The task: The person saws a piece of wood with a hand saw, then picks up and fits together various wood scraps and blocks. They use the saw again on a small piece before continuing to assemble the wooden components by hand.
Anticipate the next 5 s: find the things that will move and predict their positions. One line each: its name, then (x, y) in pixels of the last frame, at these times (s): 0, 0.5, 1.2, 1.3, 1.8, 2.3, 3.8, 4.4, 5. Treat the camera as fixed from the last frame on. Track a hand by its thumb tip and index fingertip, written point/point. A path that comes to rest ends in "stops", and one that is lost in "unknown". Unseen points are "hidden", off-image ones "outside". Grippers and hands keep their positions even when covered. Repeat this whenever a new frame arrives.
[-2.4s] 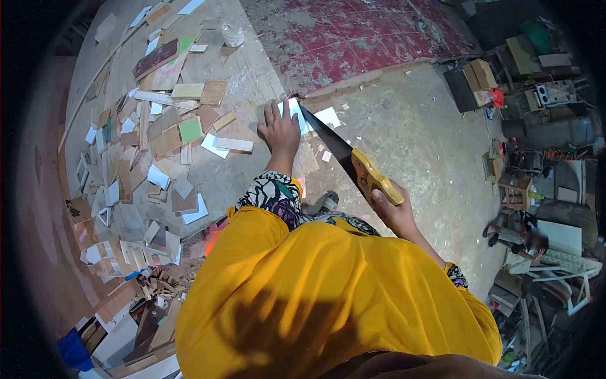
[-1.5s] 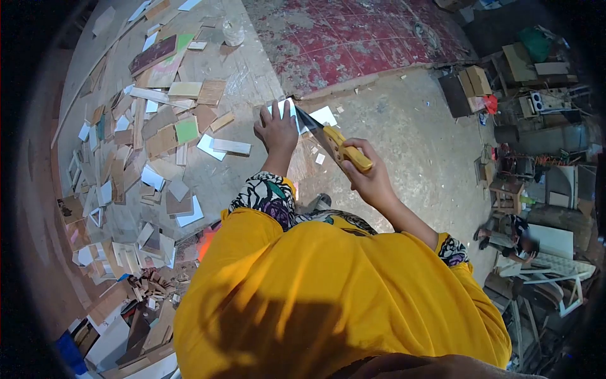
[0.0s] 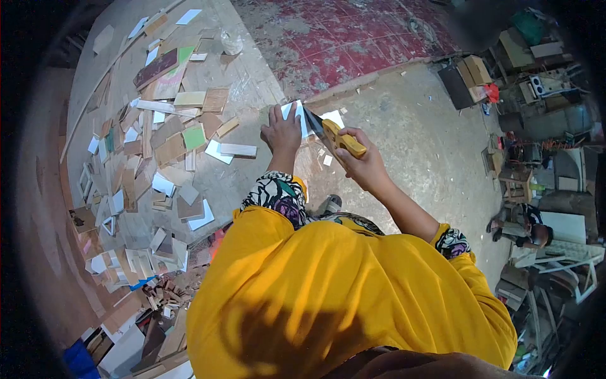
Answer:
hand saw with yellow handle: (330, 133) (323, 142) (336, 126) (319, 120) (323, 142) (354, 157) (319, 139) (345, 148) (310, 124)
right hand: (337, 150)/(340, 135) (339, 176)/(342, 162) (346, 127)/(345, 116) (327, 119)/(328, 109) (338, 184)/(340, 170) (375, 184)/(378, 166) (332, 175)/(334, 162) (364, 165)/(365, 151) (310, 133)/(312, 123)

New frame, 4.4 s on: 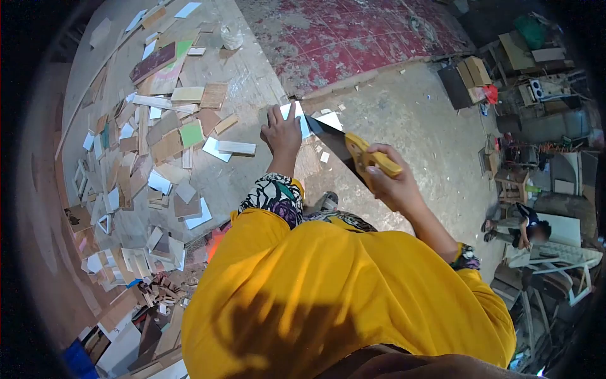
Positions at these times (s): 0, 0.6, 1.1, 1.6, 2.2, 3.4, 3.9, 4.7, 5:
hand saw with yellow handle: (348, 150) (312, 123) (331, 141) (358, 157) (353, 133) (378, 162) (366, 165) (247, 105) (247, 105)
white-faced plywood panel with wooden edge: (295, 120) (294, 119) (295, 122) (297, 121) (296, 121) (283, 137) (272, 165) (217, 187) (218, 173)
left hand: (299, 119)/(293, 104) (299, 120)/(295, 103) (297, 119)/(293, 103) (297, 118)/(293, 103) (292, 121)/(287, 104) (284, 154)/(287, 143) (239, 166)/(253, 146) (188, 198)/(190, 176) (193, 197)/(194, 167)
right hand: (367, 168)/(368, 153) (311, 132)/(313, 121) (344, 177)/(347, 161) (380, 170)/(378, 155) (373, 155)/(374, 142) (396, 191)/(398, 179) (385, 197)/(385, 186) (237, 178)/(230, 169) (232, 178)/(225, 164)

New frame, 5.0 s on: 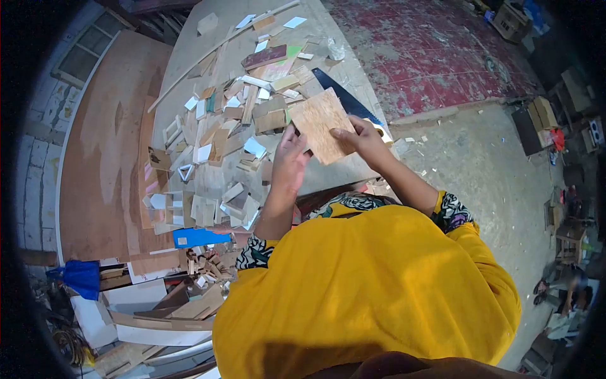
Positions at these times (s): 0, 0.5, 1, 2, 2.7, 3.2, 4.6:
white-faced plywood panel with wooden edge: (324, 126) (344, 128) (372, 124) (368, 159) (354, 147) (354, 126) (278, 169)
thin small wood strip: hidden (315, 120) (346, 113) (347, 132) (354, 112) hidden hidden
left hand: (301, 133)/(305, 118) (328, 122)/(334, 116) (363, 121)/(362, 110) (367, 146)/(365, 134) (350, 150)/(351, 136) (349, 133)/(346, 120) (261, 177)/(262, 170)
right hand: (333, 133)/(329, 124) (378, 128)/(379, 116) (393, 121)/(395, 114) (349, 125)/(352, 120) (361, 99)/(364, 98) (355, 108)/(352, 92) (335, 144)/(337, 134)

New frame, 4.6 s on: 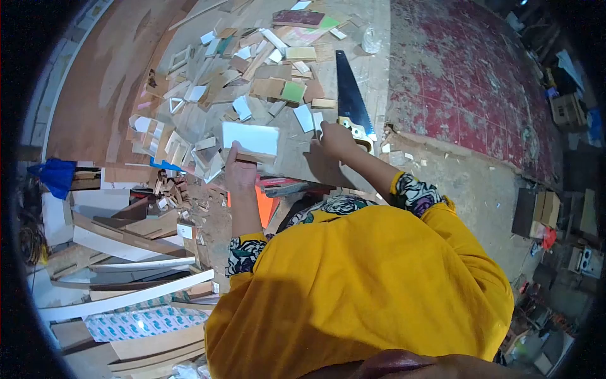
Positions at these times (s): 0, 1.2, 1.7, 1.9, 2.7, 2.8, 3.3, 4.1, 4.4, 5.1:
white-faced plywood panel with wooden edge: (250, 142) (207, 137) (225, 122) (262, 123) (290, 107) (287, 105) (278, 96) (261, 95) (254, 82) (255, 81)
cream rectangular wood block: (301, 53) (301, 53) (301, 53) (301, 53) (301, 53) (301, 53) (301, 53) (294, 53) (283, 41) (254, 93)
left hand: (230, 144)/(235, 137) (185, 145)/(192, 133) (216, 126)/(215, 116) (251, 125)/(254, 113) (270, 119)/(277, 107) (267, 116)/(273, 104) (266, 110)/(269, 102) (253, 103)/(253, 96) (252, 92)/(251, 85) (249, 103)/(255, 89)
right hand: (317, 140)/(325, 129) (230, 119)/(234, 119) (240, 136)/(243, 129) (261, 123)/(264, 117) (299, 80)/(297, 87) (309, 72)/(308, 74) (315, 84)/(313, 91) (304, 59)/(300, 49) (282, 53)/(291, 40) (267, 108)/(267, 64)

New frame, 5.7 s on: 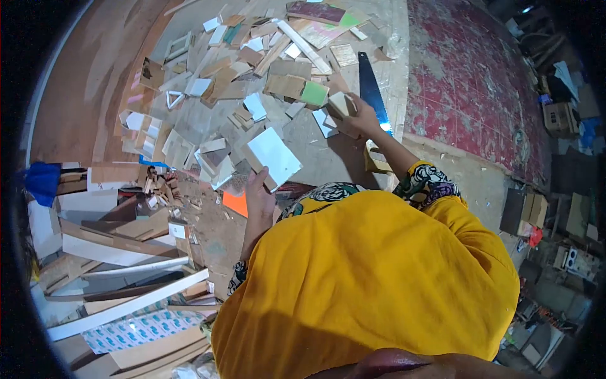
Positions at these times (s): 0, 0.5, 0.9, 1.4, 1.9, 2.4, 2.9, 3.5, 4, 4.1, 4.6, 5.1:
white-faced plywood panel with wooden edge: (272, 158) (267, 146) (256, 143) (250, 157) (249, 170) (249, 166) (258, 119) (252, 100) (252, 102) (253, 102) (272, 107) (281, 104)
cream rectangular wood block: (341, 105) (319, 92) (346, 99) (319, 135) (312, 144) stops
plywood piece with green and pink paint: (313, 94) (313, 94) (313, 94) (313, 94) (306, 93) (301, 78) (303, 72) (291, 90) (293, 91) (294, 92) (314, 86) (311, 86)
left hand: (266, 168)/(264, 156) (263, 158)/(257, 145) (253, 155)/(248, 141) (247, 171)/(241, 158) (246, 185)/(243, 174) (245, 179)/(239, 167) (250, 128)/(249, 118) (246, 105)/(243, 98) (247, 105)/(245, 98) (248, 106)/(245, 98) (265, 109)/(264, 102) (275, 111)/(274, 102)
right hand: (342, 118)/(349, 94) (326, 101)/(320, 94) (351, 101)/(349, 97) (327, 133)/(319, 126) (313, 105)/(307, 83) (320, 91)/(322, 70) (320, 81)/(317, 77) (307, 108)/(309, 81) (311, 107)/(311, 80) (314, 107)/(313, 80) (314, 104)/(317, 87) (319, 108)/(327, 83)

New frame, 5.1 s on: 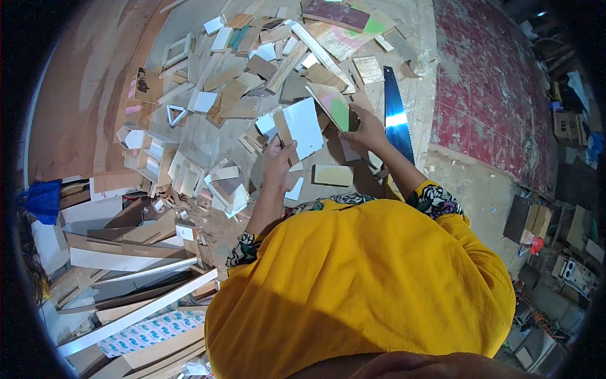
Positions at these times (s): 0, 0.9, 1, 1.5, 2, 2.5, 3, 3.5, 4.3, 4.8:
white-faced plywood panel with wooden edge: (299, 130) (267, 115) (265, 113) stops
plywood piece with green and pink paint: (331, 106) (325, 121) (325, 121) (319, 115) (314, 123) (366, 155) (365, 170) (360, 167) (348, 163) (347, 145)
plain brown plywood piece: hidden hidden hidden hidden (309, 122) (299, 162) (307, 174) (310, 171) (298, 152) (309, 139)
left hand: (295, 143)/(293, 130) (261, 122)/(256, 113) (259, 120)/(255, 112) (265, 113)/(250, 108) (316, 117)/(314, 109) (308, 177)/(305, 142) (315, 192)/(309, 155) (321, 185)/(314, 168) (306, 174)/(302, 171) (313, 165)/(317, 149)
right hand: (341, 135)/(351, 105) (334, 97)/(343, 79) (335, 95)/(342, 80) (330, 138)/(340, 113) (327, 142)/(315, 127) (361, 180)/(354, 154) (358, 189)/(360, 160) (353, 188)/(356, 156) (353, 182)/(353, 167) (352, 179)/(351, 165)

